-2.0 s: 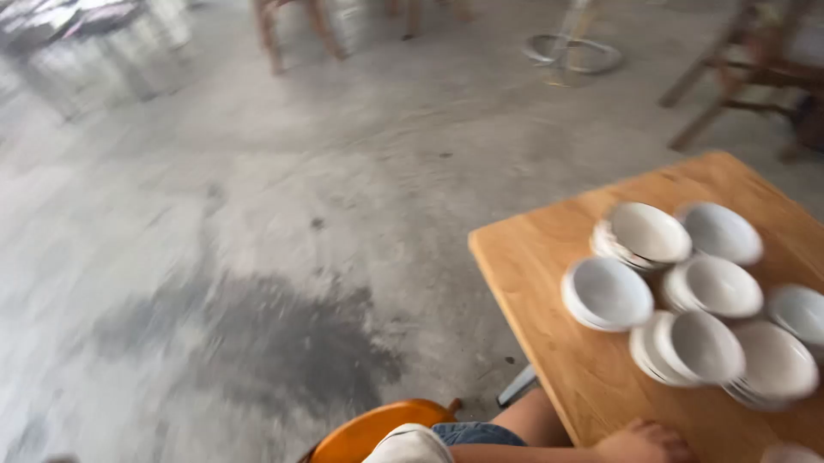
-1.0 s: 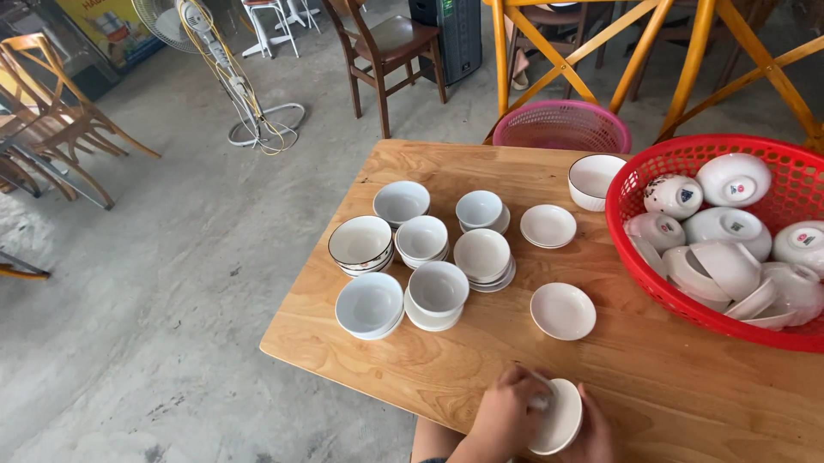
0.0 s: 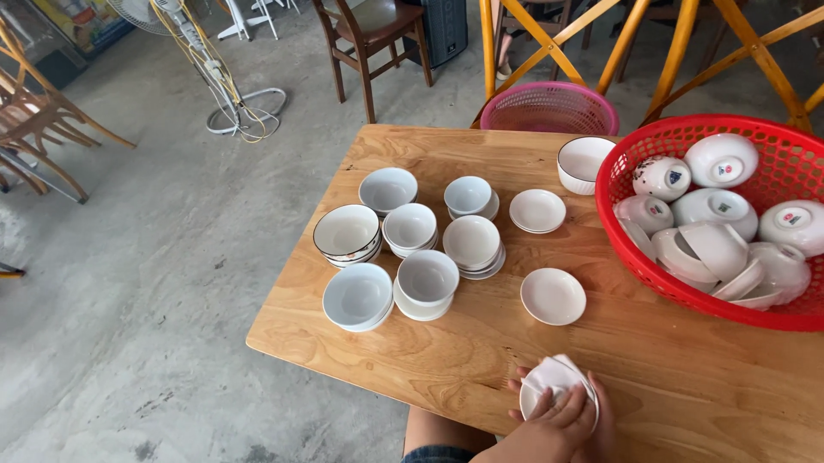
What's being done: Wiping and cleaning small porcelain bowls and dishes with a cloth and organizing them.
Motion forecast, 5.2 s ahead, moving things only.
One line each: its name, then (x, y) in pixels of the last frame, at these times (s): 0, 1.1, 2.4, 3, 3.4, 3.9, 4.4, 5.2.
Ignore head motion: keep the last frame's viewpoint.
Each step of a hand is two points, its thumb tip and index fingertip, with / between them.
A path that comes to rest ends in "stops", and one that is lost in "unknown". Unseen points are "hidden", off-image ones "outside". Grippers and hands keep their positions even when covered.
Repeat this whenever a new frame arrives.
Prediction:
white wiping cloth: (558, 378) (547, 375) (497, 352) (553, 383) (552, 392) (526, 363) (557, 354) (568, 386)
left hand: (579, 444)/(586, 416) (572, 454)/(572, 394) (538, 398)/(546, 369) (541, 368)/(548, 354) (542, 382)/(539, 357) (557, 392)/(561, 363) (551, 387)/(551, 353) (540, 427)/(564, 399)
right hand: (591, 372)/(536, 363) (610, 415)/(589, 374) (577, 397)/(551, 367) (584, 382)/(549, 365) (595, 378)/(559, 354) (595, 379)/(554, 363) (608, 375)/(559, 352) (623, 376)/(575, 345)

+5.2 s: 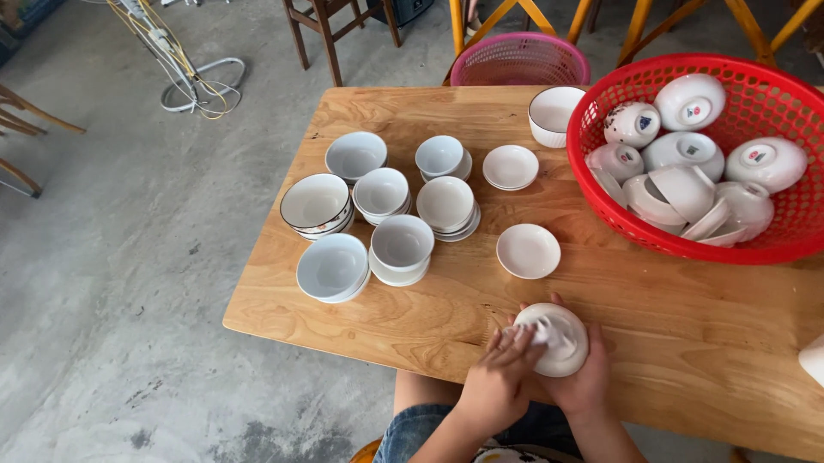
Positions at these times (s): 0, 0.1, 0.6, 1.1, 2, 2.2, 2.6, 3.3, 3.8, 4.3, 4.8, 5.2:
white wiping cloth: (550, 334) (534, 309) (582, 339) (521, 327) (540, 310) (566, 325) (569, 358) (574, 322) (523, 327) (520, 338) (524, 338) (527, 336)
small white saucer: (552, 340) (551, 344) (539, 340) (556, 335) (551, 348) (524, 338) (565, 330) (537, 334) (543, 332) (706, 197) (640, 173) (596, 168)
left hand: (525, 376)/(546, 347) (521, 360)/(534, 324) (594, 399)/(594, 360) (533, 385)/(525, 339) (544, 356)/(543, 327) (582, 379)/(576, 335) (562, 406)/(570, 377) (570, 358)/(577, 333) (507, 355)/(522, 338) (504, 357)/(513, 342) stops
right hand: (602, 320)/(555, 296) (593, 322)/(548, 301) (585, 331)/(543, 305) (603, 318)/(566, 292) (585, 324)/(543, 305) (578, 319)/(535, 304) (618, 319)/(570, 291) (585, 322)/(547, 309) (573, 326)/(543, 297) (684, 212)/(705, 192) (669, 153)/(671, 141) (627, 173)/(621, 177)

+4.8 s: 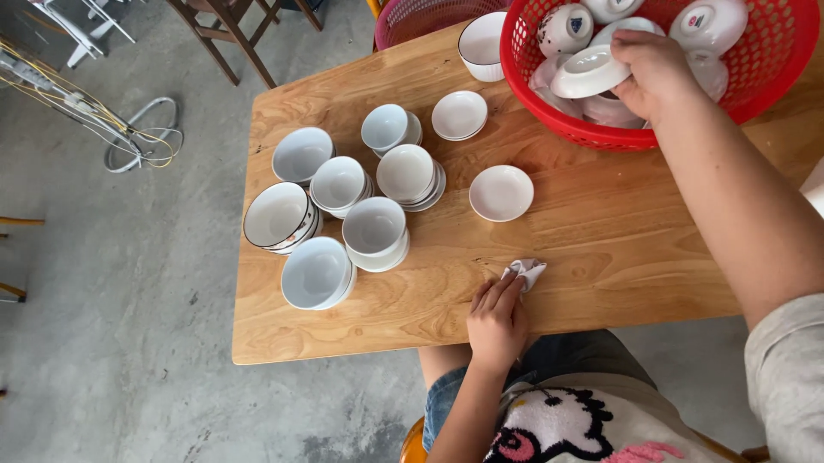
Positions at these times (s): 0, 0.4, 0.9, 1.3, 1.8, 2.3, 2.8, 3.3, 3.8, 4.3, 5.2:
white wiping cloth: (525, 273) (527, 270) (529, 271) (529, 272) (521, 268) (506, 239) (510, 179) (536, 187) (527, 189) (502, 188) (532, 186)
small white saucer: (592, 72) (548, 81) (548, 83) (552, 101) stops
small white saucer: (501, 193) (501, 193) (501, 193) (501, 193) (506, 186) (519, 198) (536, 185) (530, 180) (515, 199) (534, 209) (522, 182)
left hand: (513, 296)/(520, 280) (514, 294)/(520, 279) (517, 293)/(522, 279) (518, 297)/(523, 281) (517, 294)/(514, 269) (500, 265)/(503, 249) (522, 209)/(516, 181) (553, 223)/(536, 187) (545, 215)/(522, 181) (503, 198)/(503, 186) (532, 215)/(520, 179)
right hand: (616, 42)/(615, 29) (580, 76)/(575, 83) (559, 94)/(564, 77) (557, 109)/(561, 103) (502, 223)/(493, 194) (533, 187)/(522, 193) (561, 159)/(533, 164) (563, 157)/(526, 167) (546, 179)/(515, 190) (550, 172)/(516, 188) (544, 163)/(511, 163)

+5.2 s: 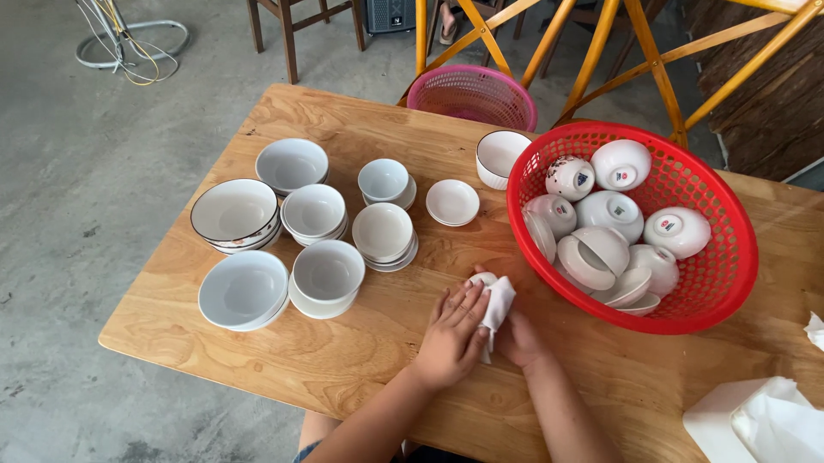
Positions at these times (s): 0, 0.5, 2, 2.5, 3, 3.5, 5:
white wiping cloth: (496, 306) (474, 297) (489, 298) (476, 307) (451, 295) (468, 283) (486, 311)
small white saucer: (487, 293) (492, 307) (507, 288) (496, 296) (476, 304) (461, 303) (488, 294)
left hand: (485, 333)/(488, 294) (464, 308)/(469, 284) (482, 336)/(486, 302) (472, 322)/(470, 296) (452, 302)/(453, 297) (461, 324)/(465, 303) (478, 347)/(480, 336)
right hand: (513, 288)/(484, 271) (514, 289)/(479, 283) (543, 282)/(498, 264) (523, 297)/(491, 267) (503, 299)/(478, 288) (505, 295)/(458, 287) (519, 290)/(486, 281)

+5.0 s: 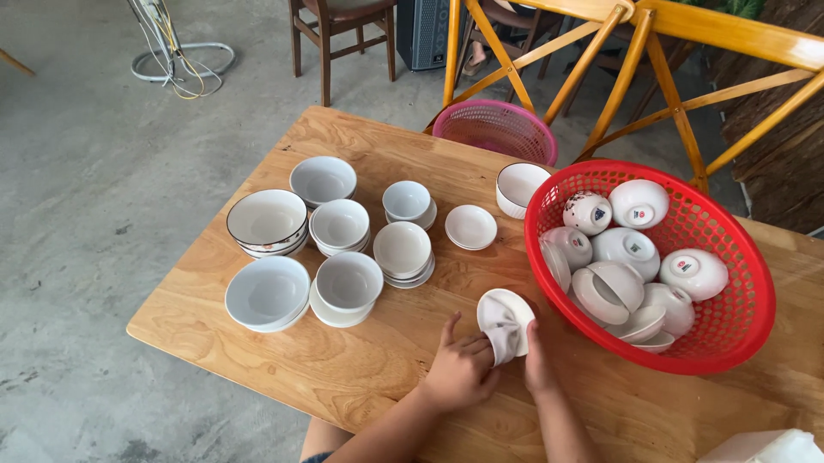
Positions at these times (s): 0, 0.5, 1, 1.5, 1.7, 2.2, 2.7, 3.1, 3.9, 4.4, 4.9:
white wiping cloth: (503, 334) (477, 307) (483, 314) (485, 315) (483, 317) (479, 325) (478, 323) (444, 297) (441, 293) (478, 315) (476, 310)
small white saucer: (506, 319) (558, 345) (650, 340) (636, 337) (630, 335) (624, 329) (601, 334) stops
small white dish: (471, 226) (471, 226) (471, 226) (471, 226) (471, 226) (471, 226) (471, 226) (471, 226) (479, 311) (504, 344) (506, 347)
left hand: (492, 370)/(496, 359) (460, 326)/(459, 325) (469, 333)/(467, 331) (470, 334)/(468, 333) (469, 336)/(468, 334) (467, 340)/(464, 340) (465, 336)/(468, 334) (441, 314)/(445, 294) (439, 314)/(446, 301) (480, 360)/(486, 335) (473, 345)/(485, 335)
right hand: (537, 317)/(504, 306) (568, 359)/(569, 315) (660, 343)/(668, 333) (646, 343)/(651, 339) (648, 342)/(646, 328) (642, 339)/(635, 316) (617, 320)/(620, 307) (473, 293)/(474, 259) (476, 343)/(482, 336) (505, 356)/(504, 348) (537, 361)/(517, 344)

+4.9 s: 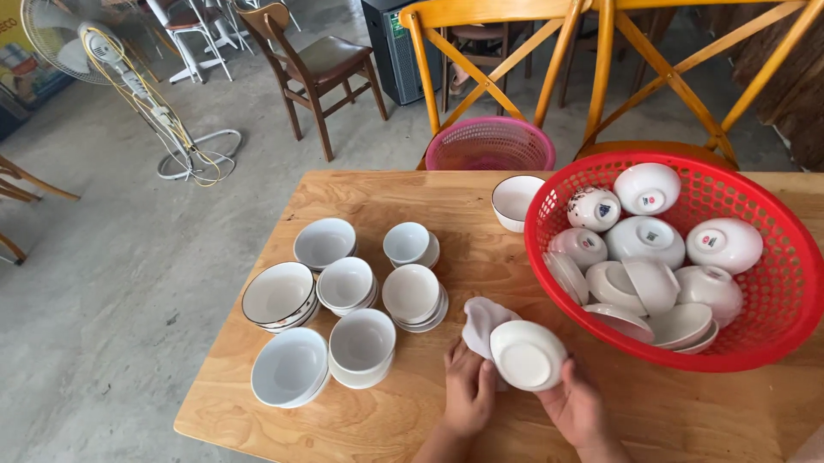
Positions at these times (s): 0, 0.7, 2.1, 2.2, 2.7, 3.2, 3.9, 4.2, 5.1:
white wiping cloth: (483, 325) (477, 355) (522, 364) (525, 351) (516, 349) (528, 380) (534, 359) (518, 354) (474, 336)
small white dish: (528, 355) (523, 346) (532, 354) (528, 358) (543, 349) (513, 364) (541, 348) (535, 348) (480, 338)
left hand: (488, 363)/(498, 350) (485, 368)/(492, 355) (528, 402)/(532, 374) (526, 392)/(519, 356) (535, 395)/(544, 367) (526, 401)/(534, 378) (544, 413)/(549, 383) (510, 366)/(507, 345) (476, 340)/(484, 328)
right hand: (564, 362)/(541, 348) (570, 346)/(542, 329) (570, 343)/(530, 331) (568, 343)/(530, 330) (580, 334)/(533, 321) (555, 354)/(508, 340) (565, 336)/(522, 322) (578, 335)/(531, 313) (506, 375)/(510, 333)

